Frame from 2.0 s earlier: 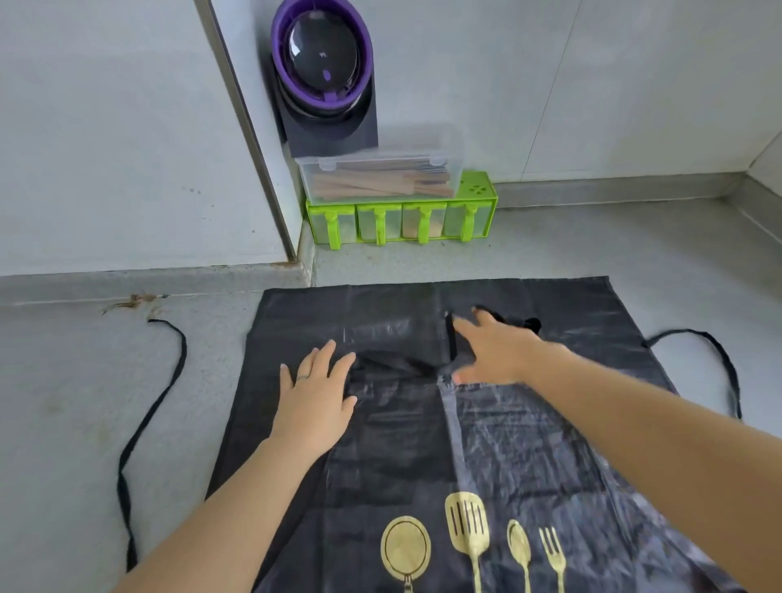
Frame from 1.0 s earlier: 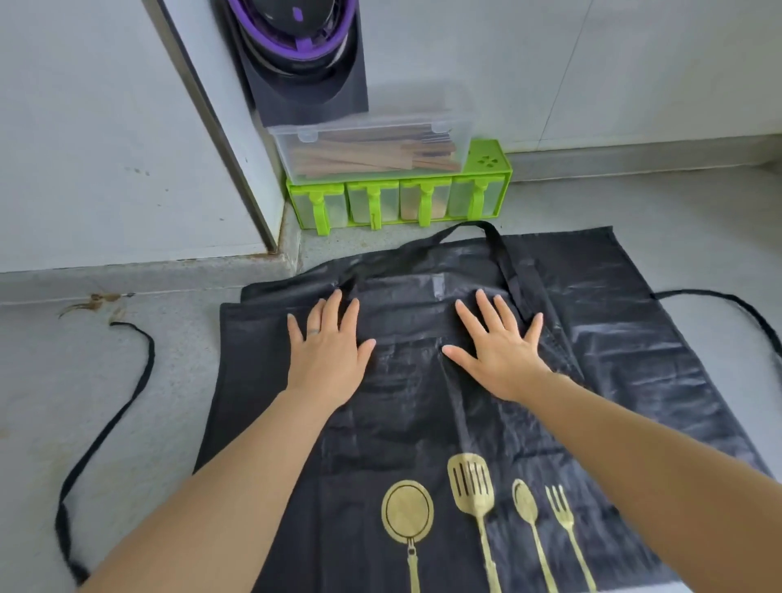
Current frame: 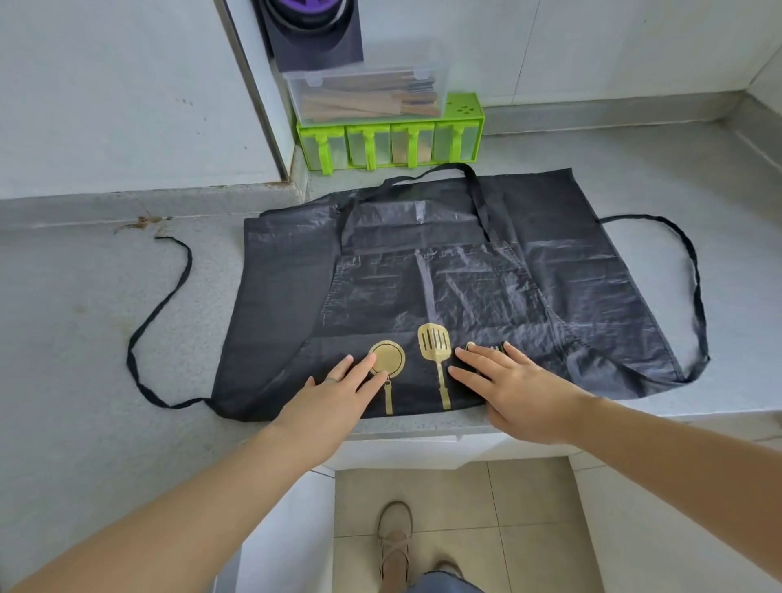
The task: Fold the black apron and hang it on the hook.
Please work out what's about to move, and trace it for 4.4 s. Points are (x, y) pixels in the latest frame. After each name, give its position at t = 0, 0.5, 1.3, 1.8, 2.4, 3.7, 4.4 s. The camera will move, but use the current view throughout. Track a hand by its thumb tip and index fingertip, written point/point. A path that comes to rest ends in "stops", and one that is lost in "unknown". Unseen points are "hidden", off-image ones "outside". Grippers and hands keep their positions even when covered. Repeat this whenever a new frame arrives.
black apron: (434, 300) (433, 293) (453, 365) (437, 365) (429, 350) (429, 331) (424, 311)
left hand: (329, 410)/(384, 361) (357, 387)/(367, 338) (286, 355)/(280, 362) (293, 324)/(295, 335) (279, 294)/(273, 300) (370, 325)/(364, 282) (382, 366)/(384, 329)
right hand: (492, 405)/(465, 372) (481, 407)/(469, 360) (571, 336)/(574, 328) (515, 286)/(515, 294) (493, 258)/(509, 264) (461, 270)/(480, 257) (434, 376)/(420, 313)

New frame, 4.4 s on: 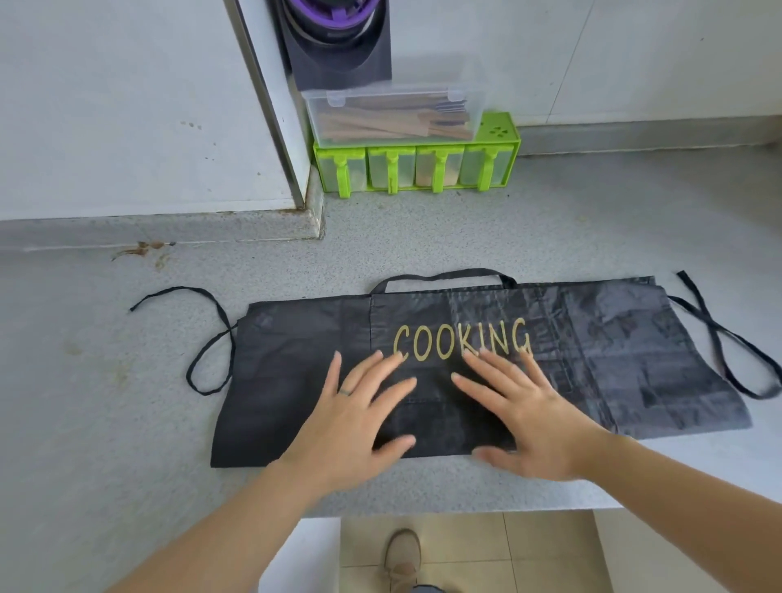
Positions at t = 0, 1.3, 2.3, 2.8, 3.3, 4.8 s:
black apron: (458, 369) (479, 405) (471, 378) (472, 377) (481, 375) (476, 389)
left hand: (411, 436)/(411, 386) (376, 412)/(365, 415) (374, 340)/(375, 344) (362, 351)/(373, 334) (451, 393)/(453, 365) (382, 426)/(420, 386)
right hand: (471, 450)/(453, 370) (575, 414)/(577, 413) (544, 331)/(551, 337) (541, 333)/(552, 335) (555, 323)/(557, 315) (547, 394)/(510, 386)

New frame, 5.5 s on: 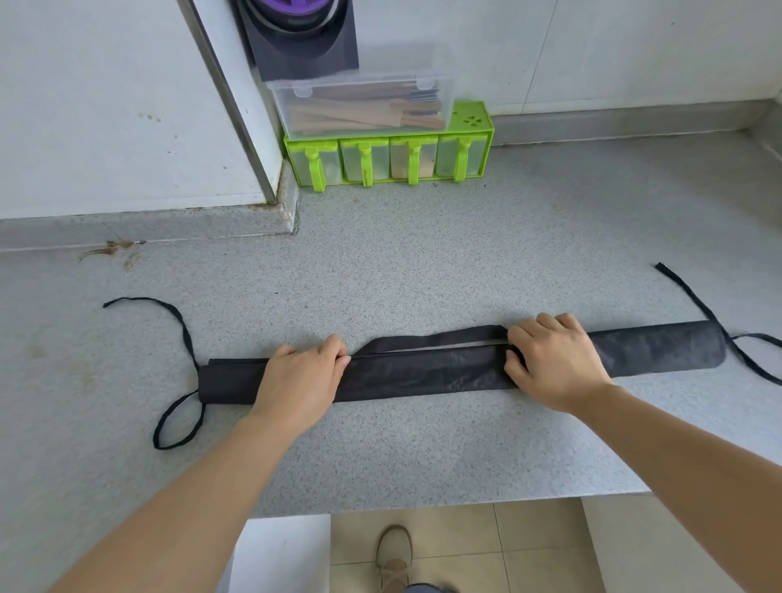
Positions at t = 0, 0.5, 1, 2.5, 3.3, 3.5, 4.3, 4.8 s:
black apron: (446, 370) (458, 365) (460, 369) outside hidden hidden hidden hidden
left hand: (342, 354)/(335, 361) (408, 371)/(413, 354) (448, 369)/(431, 357) unknown
right hand: (512, 349)/(527, 359) (527, 343)/(525, 342) (485, 349)/(466, 343) outside unknown

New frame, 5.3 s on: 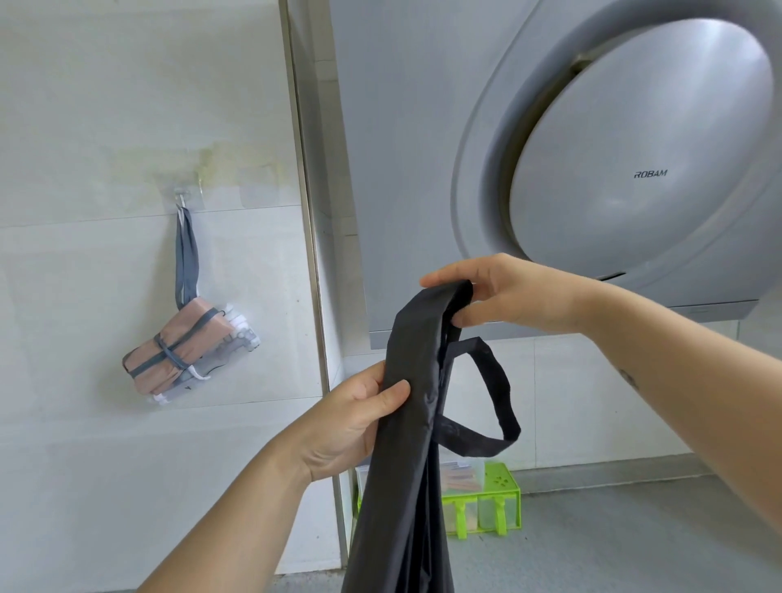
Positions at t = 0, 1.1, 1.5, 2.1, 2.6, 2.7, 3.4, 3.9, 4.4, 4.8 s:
black apron: (409, 434) (388, 444) (394, 423) (401, 438) (399, 433) (401, 424) (448, 363) (424, 424) (435, 434) (412, 417)
left hand: (413, 385)/(433, 369) (410, 389)/(405, 383) (397, 395)/(395, 381) (422, 397)/(426, 401) (398, 360)/(401, 364) (399, 359)/(399, 356) (431, 439)/(445, 425) (398, 392)/(440, 424) (418, 455)/(443, 458) (403, 429)/(419, 431)
right hand: (455, 322)/(417, 288) (436, 372)/(426, 345) (448, 370)/(455, 356) (435, 285)/(441, 276) (386, 372)/(379, 392) (391, 370)/(379, 380) (443, 364)/(429, 340) (479, 371)/(420, 380) (472, 392)/(452, 390) (493, 330)/(509, 323)

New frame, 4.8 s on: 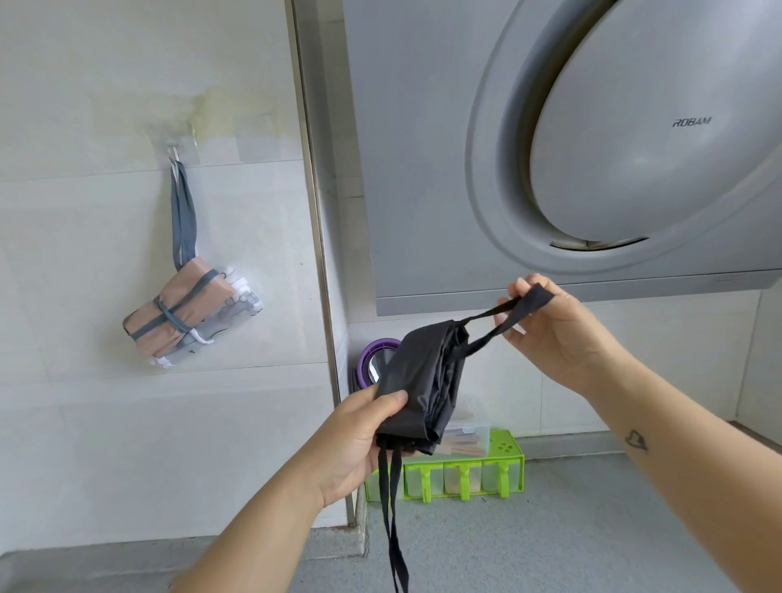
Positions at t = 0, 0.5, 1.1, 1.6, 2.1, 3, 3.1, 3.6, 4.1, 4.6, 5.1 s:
black apron: (422, 383) (400, 377) (443, 378) (385, 327) (389, 300) (400, 351) (386, 335) (388, 309) (427, 355) (442, 391) (438, 377)
left hand: (412, 395)/(428, 397) (393, 380)/(407, 377) (444, 395)/(430, 352) (382, 333)/(400, 337) (391, 326)/(405, 314) (396, 370)/(408, 361) (388, 355)/(398, 346) (388, 331)/(402, 316) (411, 383)/(435, 367) (405, 413)/(429, 396) (412, 372)/(393, 349)
right hand: (509, 294)/(526, 285) (509, 381)/(466, 355) (442, 321)/(436, 334) (488, 284)/(501, 313) (414, 382)/(414, 394) (422, 350)/(407, 349) (419, 352)/(399, 339) (421, 380)/(417, 387) (441, 364)/(443, 370) (484, 323)/(452, 369) (455, 382)/(451, 363)

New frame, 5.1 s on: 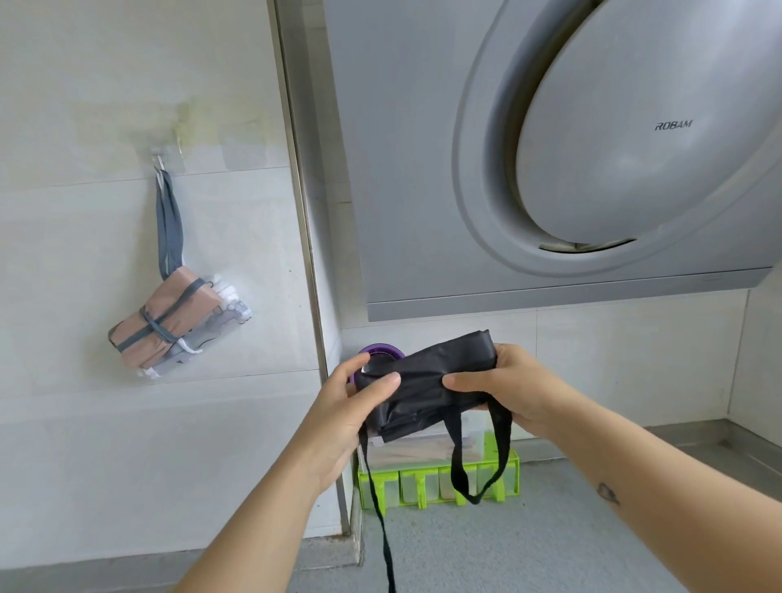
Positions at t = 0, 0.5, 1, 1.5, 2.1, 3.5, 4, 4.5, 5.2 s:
black apron: (428, 383) (426, 380) (426, 336) (433, 355) (435, 357) (416, 351) (434, 365) (416, 381) (440, 341)
left hand: (400, 379)/(383, 355) (401, 387)/(400, 356) (438, 386)/(445, 408) (439, 384)/(440, 393) (377, 458)/(409, 440) (428, 386)/(421, 401) (421, 345)/(421, 357) (413, 380)/(403, 371) (423, 376)/(431, 382)
right hand: (444, 388)/(441, 369) (446, 385)/(433, 370) (437, 348)/(428, 350) (441, 366)/(441, 347) (441, 362)/(427, 360) (427, 360)/(422, 336) (443, 368)/(441, 356) (438, 381)/(419, 362) (452, 341)/(446, 329)

